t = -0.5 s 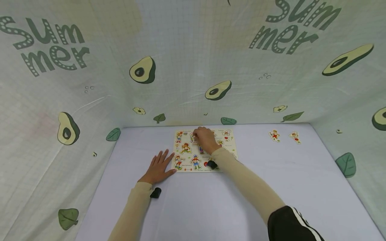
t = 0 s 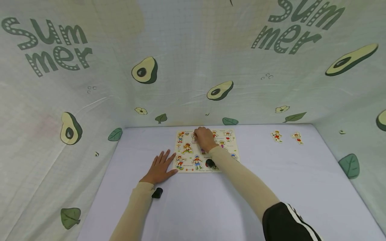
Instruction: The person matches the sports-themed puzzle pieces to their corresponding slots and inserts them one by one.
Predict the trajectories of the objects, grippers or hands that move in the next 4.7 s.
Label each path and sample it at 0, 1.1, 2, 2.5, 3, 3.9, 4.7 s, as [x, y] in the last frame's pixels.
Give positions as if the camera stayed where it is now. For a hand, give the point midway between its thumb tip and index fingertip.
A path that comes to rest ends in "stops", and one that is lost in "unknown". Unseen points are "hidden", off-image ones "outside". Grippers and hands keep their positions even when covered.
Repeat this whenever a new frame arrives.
right hand: [195, 137] [194, 138] [208, 135] [229, 135] [255, 136] [280, 136] [280, 136]

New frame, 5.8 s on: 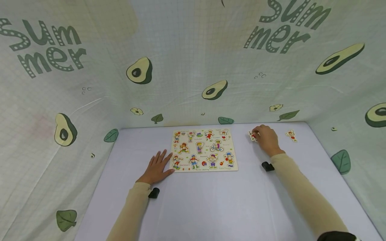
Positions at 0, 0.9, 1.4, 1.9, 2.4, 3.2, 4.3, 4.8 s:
puzzle piece with red-shirted soccer player: [254, 136] [227, 138] [217, 138] [213, 136] [209, 135] stops
right hand: [257, 134] [228, 137] [218, 136] [213, 134] [210, 133] [210, 134] [241, 133] [255, 136]

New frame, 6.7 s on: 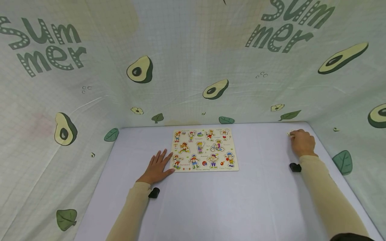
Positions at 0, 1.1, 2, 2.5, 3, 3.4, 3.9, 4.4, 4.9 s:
puzzle piece with red and yellow athlete: [292, 135] [278, 136] [248, 137] [239, 137] [232, 135] [227, 134] stops
right hand: [297, 137] [282, 136] [250, 137] [241, 137] [233, 136] [228, 134] stops

